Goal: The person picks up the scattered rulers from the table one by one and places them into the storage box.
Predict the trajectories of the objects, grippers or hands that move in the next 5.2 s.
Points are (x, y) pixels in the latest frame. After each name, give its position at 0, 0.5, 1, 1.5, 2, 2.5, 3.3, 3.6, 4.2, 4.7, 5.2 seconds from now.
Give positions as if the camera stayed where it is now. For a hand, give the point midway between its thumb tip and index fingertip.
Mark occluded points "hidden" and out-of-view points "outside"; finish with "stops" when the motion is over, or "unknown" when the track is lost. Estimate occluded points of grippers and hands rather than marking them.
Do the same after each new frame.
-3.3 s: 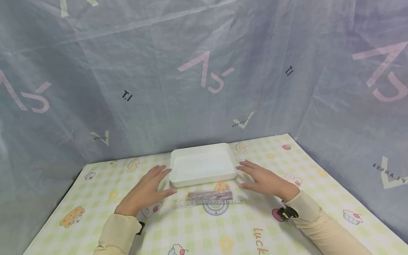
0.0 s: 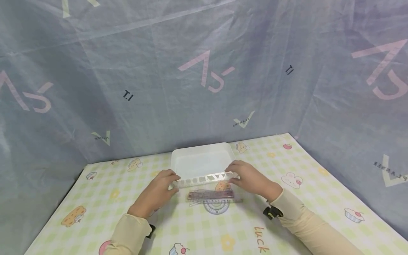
clear stencil ruler with shape cutouts: (203, 180) (201, 169) (201, 168) (202, 173) (202, 173) (202, 177) (202, 177) (203, 177) (203, 177) (203, 177) hidden
left hand: (180, 186) (177, 174) (180, 172) (181, 177) (182, 177) (183, 179) (184, 178) (185, 178) (187, 172) (191, 173) (200, 185)
right hand: (228, 178) (225, 167) (225, 165) (224, 169) (224, 170) (223, 172) (221, 170) (221, 168) (215, 166) (215, 169) (216, 181)

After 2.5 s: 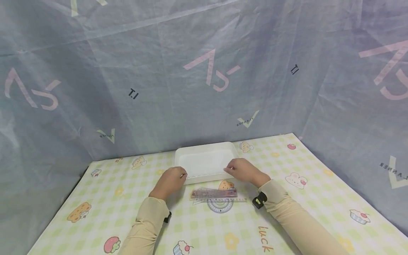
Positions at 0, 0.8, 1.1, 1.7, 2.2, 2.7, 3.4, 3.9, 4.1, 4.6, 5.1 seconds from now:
left hand: (187, 178) (188, 177) (189, 177) (191, 171) (195, 171) (204, 184) (205, 196) (205, 197) stops
right hand: (227, 171) (225, 169) (225, 167) (219, 165) (219, 168) (220, 180) (221, 187) (223, 191) (223, 192) stops

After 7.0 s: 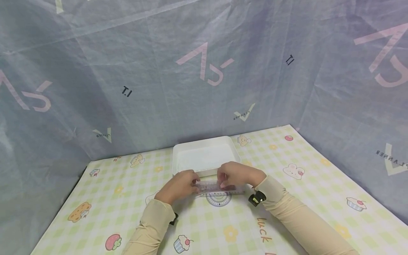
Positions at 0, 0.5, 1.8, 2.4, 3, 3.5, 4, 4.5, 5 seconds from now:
clear straight ruler: (210, 185) (209, 176) (205, 162) (206, 163) (205, 164) (205, 169) stops
left hand: (200, 188) (196, 180) (188, 165) (190, 170) (190, 170) (192, 174) stops
right hand: (221, 185) (219, 177) (222, 162) (225, 164) (222, 163) (221, 169) stops

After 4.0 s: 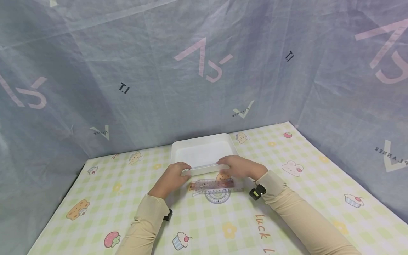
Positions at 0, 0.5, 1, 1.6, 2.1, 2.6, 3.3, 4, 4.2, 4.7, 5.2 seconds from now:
left hand: (192, 172) (192, 173) (192, 174) (192, 174) (194, 171) (196, 176) (200, 185) (201, 190) stops
right hand: (220, 168) (219, 168) (219, 168) (217, 166) (215, 165) (215, 170) (216, 181) (218, 185) stops

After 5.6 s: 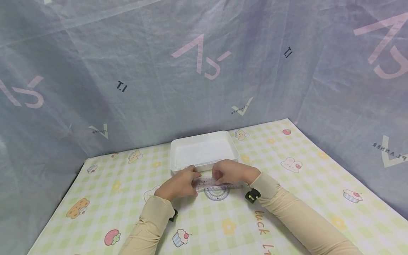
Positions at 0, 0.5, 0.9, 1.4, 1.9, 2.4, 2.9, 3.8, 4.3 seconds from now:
clear triangular set square: (205, 182) (205, 182) (205, 181) (204, 172) (202, 164) (201, 157) (201, 157) (200, 160) (199, 162)
left hand: (199, 189) (199, 185) (200, 183) (195, 172) (194, 167) (193, 161) (190, 160) (189, 164) (188, 166)
right hand: (215, 182) (215, 182) (215, 182) (215, 172) (214, 168) (213, 161) (214, 160) (215, 162) (215, 164)

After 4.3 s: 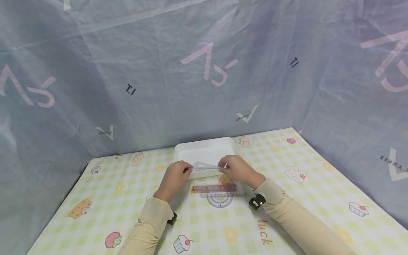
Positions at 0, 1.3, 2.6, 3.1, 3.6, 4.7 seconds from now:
left hand: (192, 170) (198, 173) (197, 172) (198, 173) (198, 177) (199, 183)
right hand: (219, 169) (218, 166) (217, 166) (216, 166) (215, 168) (218, 181)

